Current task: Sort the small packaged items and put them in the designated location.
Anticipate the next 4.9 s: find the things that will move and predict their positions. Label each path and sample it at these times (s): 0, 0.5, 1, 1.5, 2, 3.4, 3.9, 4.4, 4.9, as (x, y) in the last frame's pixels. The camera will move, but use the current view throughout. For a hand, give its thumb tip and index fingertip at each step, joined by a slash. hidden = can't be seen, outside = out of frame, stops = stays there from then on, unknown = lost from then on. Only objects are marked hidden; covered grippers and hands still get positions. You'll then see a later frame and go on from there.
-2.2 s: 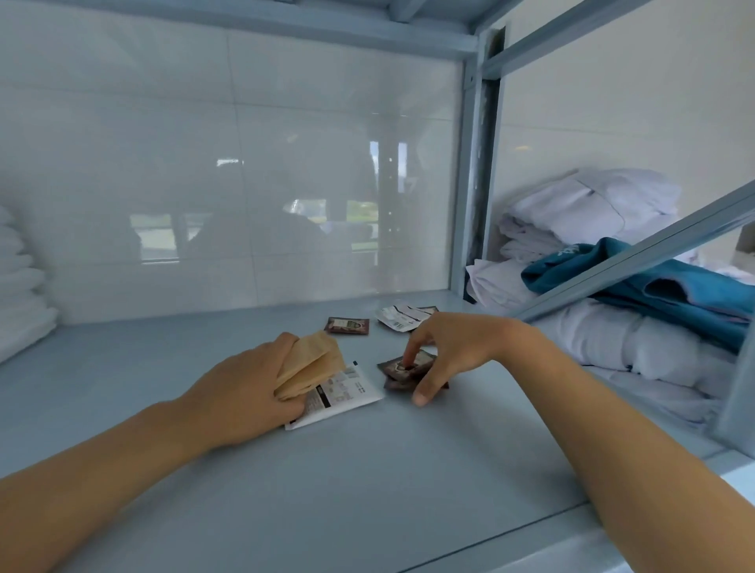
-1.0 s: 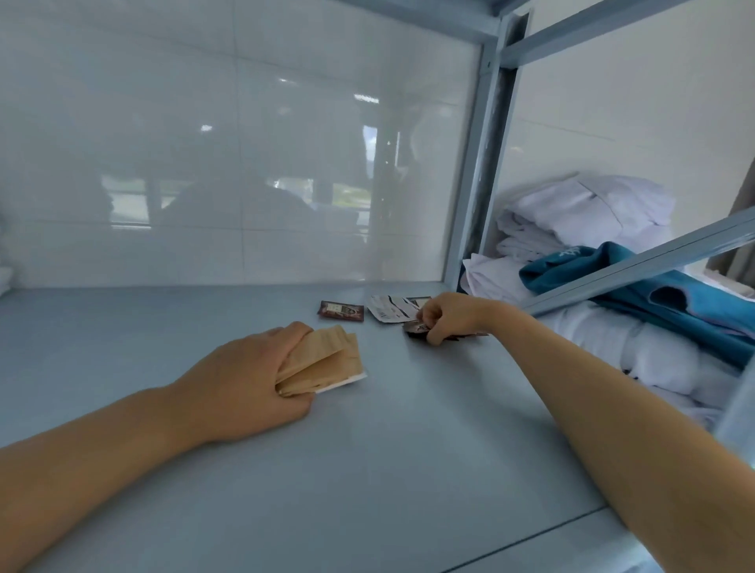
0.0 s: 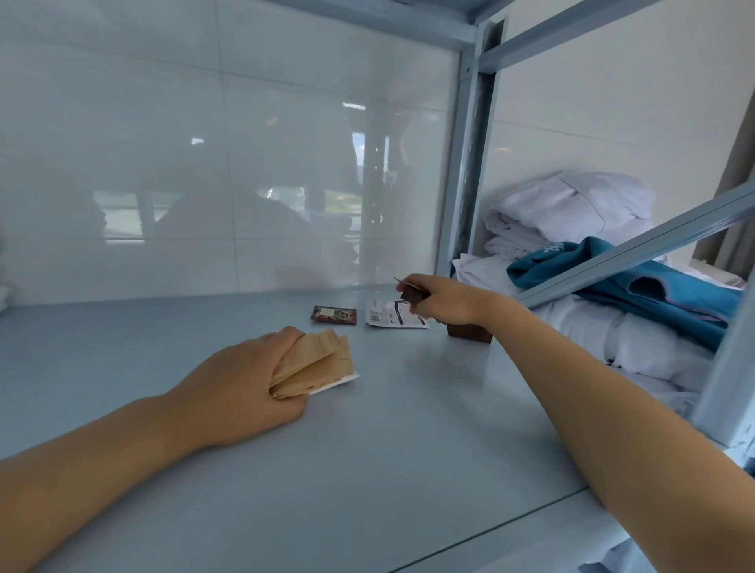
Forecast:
bunch of brown paper packets: (314, 364) (314, 364) (313, 364) (314, 364) (314, 358) (297, 355) stops
white printed sachet: (395, 314) (395, 314) (395, 314) (395, 314) (388, 315) (366, 416) stops
bunch of dark red sachets: (413, 291) (401, 295) (413, 299) (424, 303) (394, 302) (395, 355) (403, 352) (393, 347) (379, 330)
dark red tea sachet: (470, 332) (470, 332) (476, 349) hidden hidden hidden hidden hidden hidden
left hand: (303, 397)/(299, 363) (303, 397)/(301, 361) (305, 397)/(302, 361) (303, 397)/(299, 364) (303, 392)/(301, 358) (289, 390)/(288, 352) (291, 390)/(290, 352) (291, 391)/(290, 353) (287, 387)/(305, 335)
right hand: (422, 309)/(402, 299) (413, 316)/(399, 311) (448, 343)/(460, 345) (445, 316)/(434, 307) (418, 320)/(400, 318) (391, 385)/(369, 348) (412, 380)/(380, 342) (413, 361)/(386, 349) (395, 350)/(362, 312)

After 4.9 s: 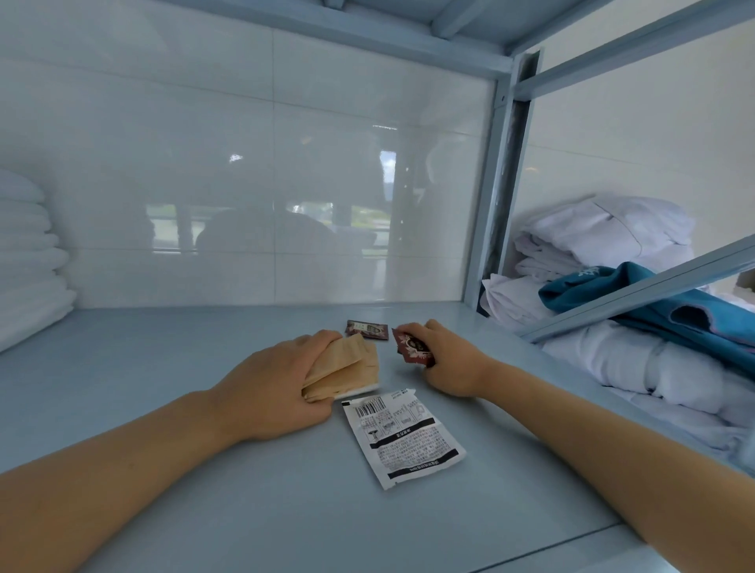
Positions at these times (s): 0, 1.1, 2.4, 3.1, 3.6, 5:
bunch of brown paper packets: (342, 369) (352, 372) (333, 361) (329, 363) (329, 363) (545, 397)
bunch of dark red sachets: (413, 347) (417, 331) (358, 317) (389, 325) (388, 384) (698, 425)
left hand: (328, 398)/(346, 349) (332, 403)/(350, 354) (314, 391)/(316, 359) (315, 398)/(317, 362) (317, 399)/(314, 363) (519, 467)/(514, 394)
right hand: (428, 368)/(396, 329) (419, 352)/(397, 299) (348, 338)/(358, 323) (399, 350)/(391, 338) (361, 407)/(388, 379) (695, 473)/(697, 428)

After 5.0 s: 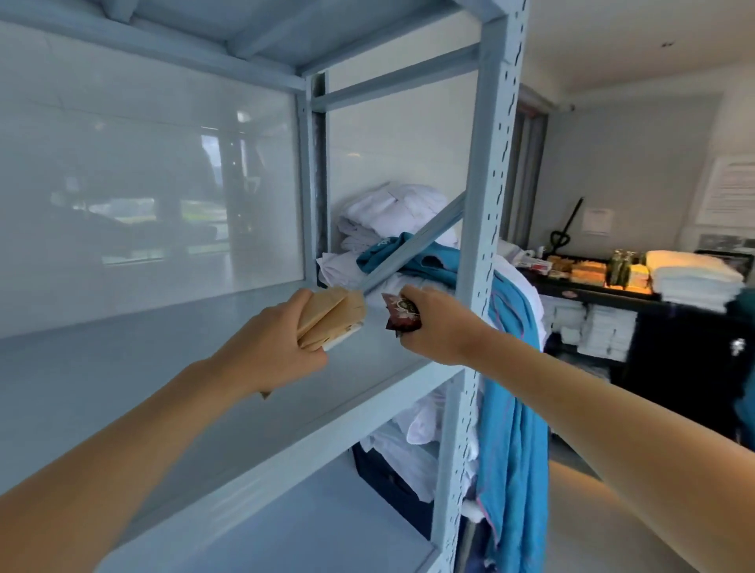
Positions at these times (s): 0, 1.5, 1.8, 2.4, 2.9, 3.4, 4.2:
bunch of brown paper packets: (330, 318) (712, 301) (695, 295) (672, 278) (657, 266) (634, 270) (564, 273)
bunch of dark red sachets: (402, 313) outside (745, 290) (709, 268) (695, 260) (673, 262) (598, 258)
left hand: (321, 357)/(316, 321) (704, 310)/(704, 288) (686, 301)/(687, 284) (665, 282)/(666, 268) (661, 272)/(655, 260) (645, 274)/(639, 266) (572, 273)/(565, 268)
right hand: (403, 336)/(402, 315) outside (742, 302)/(744, 284) (705, 277)/(709, 264) (690, 268)/(693, 258) (667, 268)/(670, 259) (592, 265)/(594, 257)

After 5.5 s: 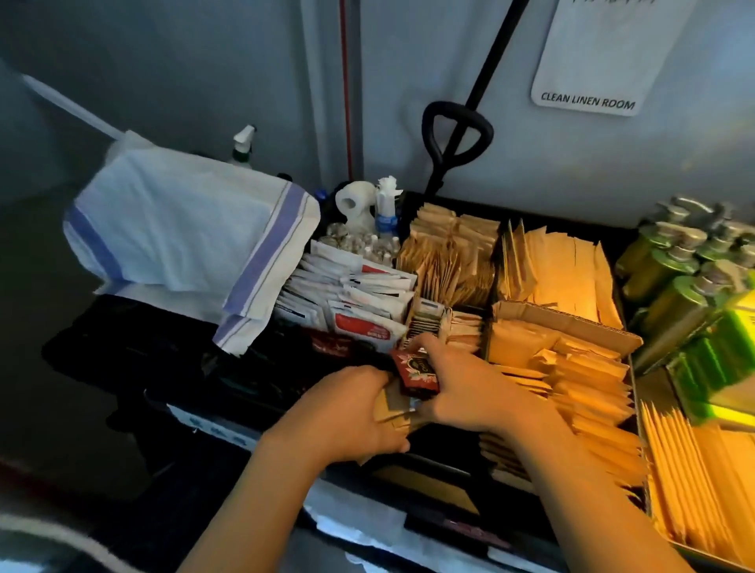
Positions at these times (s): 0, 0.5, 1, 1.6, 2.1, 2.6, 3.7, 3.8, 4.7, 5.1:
bunch of brown paper packets: (392, 408) (379, 426) stops
white printed sachet: hidden hidden (398, 414) (419, 422) stops
bunch of dark red sachets: (416, 371) (379, 377) (404, 382) (397, 393) (403, 390) (410, 387) stops
dark red tea sachet: hidden hidden hidden hidden (340, 336) (314, 347) (324, 358) (329, 348) hidden hidden
dark red tea sachet: hidden hidden hidden hidden hidden hidden hidden hidden (441, 348) (343, 331)
left hand: (408, 446)/(395, 398) (383, 389)/(361, 400) (395, 393)/(408, 363) (384, 370)/(397, 356) (315, 325)/(324, 313) (300, 345)/(309, 328) (307, 350)/(319, 344) (307, 348)/(318, 340) (409, 349)/(420, 311) (331, 329)/(335, 315)
right hand: (406, 410)/(403, 354) (391, 402)/(392, 392) (406, 402)/(419, 351) (437, 372)/(416, 356) (362, 348)/(357, 335) (332, 363)/(327, 352) (335, 368)/(335, 357) (344, 369)/(349, 348) (451, 353)/(442, 337) (363, 336)/(357, 322)

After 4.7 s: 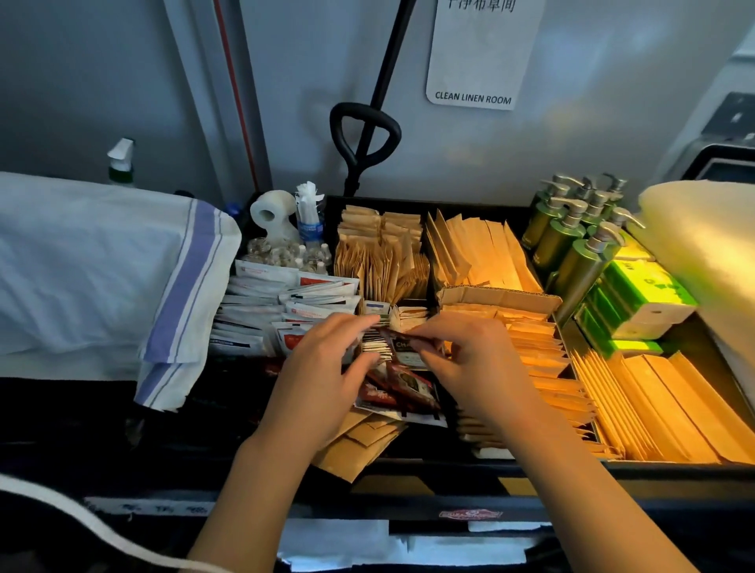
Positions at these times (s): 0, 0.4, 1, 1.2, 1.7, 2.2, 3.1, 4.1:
dark red tea sachet: (407, 344) (304, 351) (277, 352) (278, 357) (280, 364) (285, 380) hidden hidden
left hand: (376, 353)/(379, 312) (288, 352)/(291, 335) (264, 344)/(268, 333) (265, 348)/(271, 337) (270, 358)/(274, 350) (270, 375)/(279, 370) (293, 356)/(304, 344) (351, 343)/(363, 330)
right hand: (418, 347)/(406, 333) (326, 351)/(317, 338) (298, 347)/(287, 336) (300, 351)/(289, 339) (301, 360)/(290, 349) (303, 386)/(292, 380) (373, 372)/(376, 343) (380, 347)/(366, 332)

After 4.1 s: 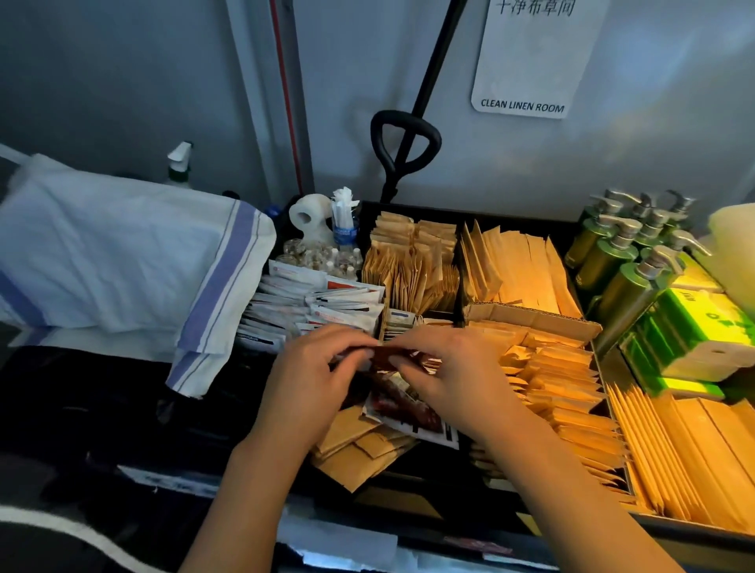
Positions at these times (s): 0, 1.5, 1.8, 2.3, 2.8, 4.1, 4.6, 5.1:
dark red tea sachet: (387, 356) (289, 385) (287, 385) (297, 390) hidden hidden hidden hidden
dark red tea sachet: hidden hidden hidden hidden hidden (362, 350) (295, 364) (296, 376)
left hand: (365, 353)/(377, 341) (274, 387)/(279, 367) (265, 386)/(275, 379) (273, 378)/(285, 379) (303, 374)/(313, 364) (338, 352)/(346, 337) (278, 362)/(282, 346) (280, 376)/(287, 367)
right hand: (393, 360)/(380, 344) (313, 400)/(297, 395) (307, 398)/(298, 392) (311, 394)/(304, 387) (373, 384)/(379, 363) (382, 354)/(375, 345) (319, 363)/(308, 356) (313, 377)/(306, 376)

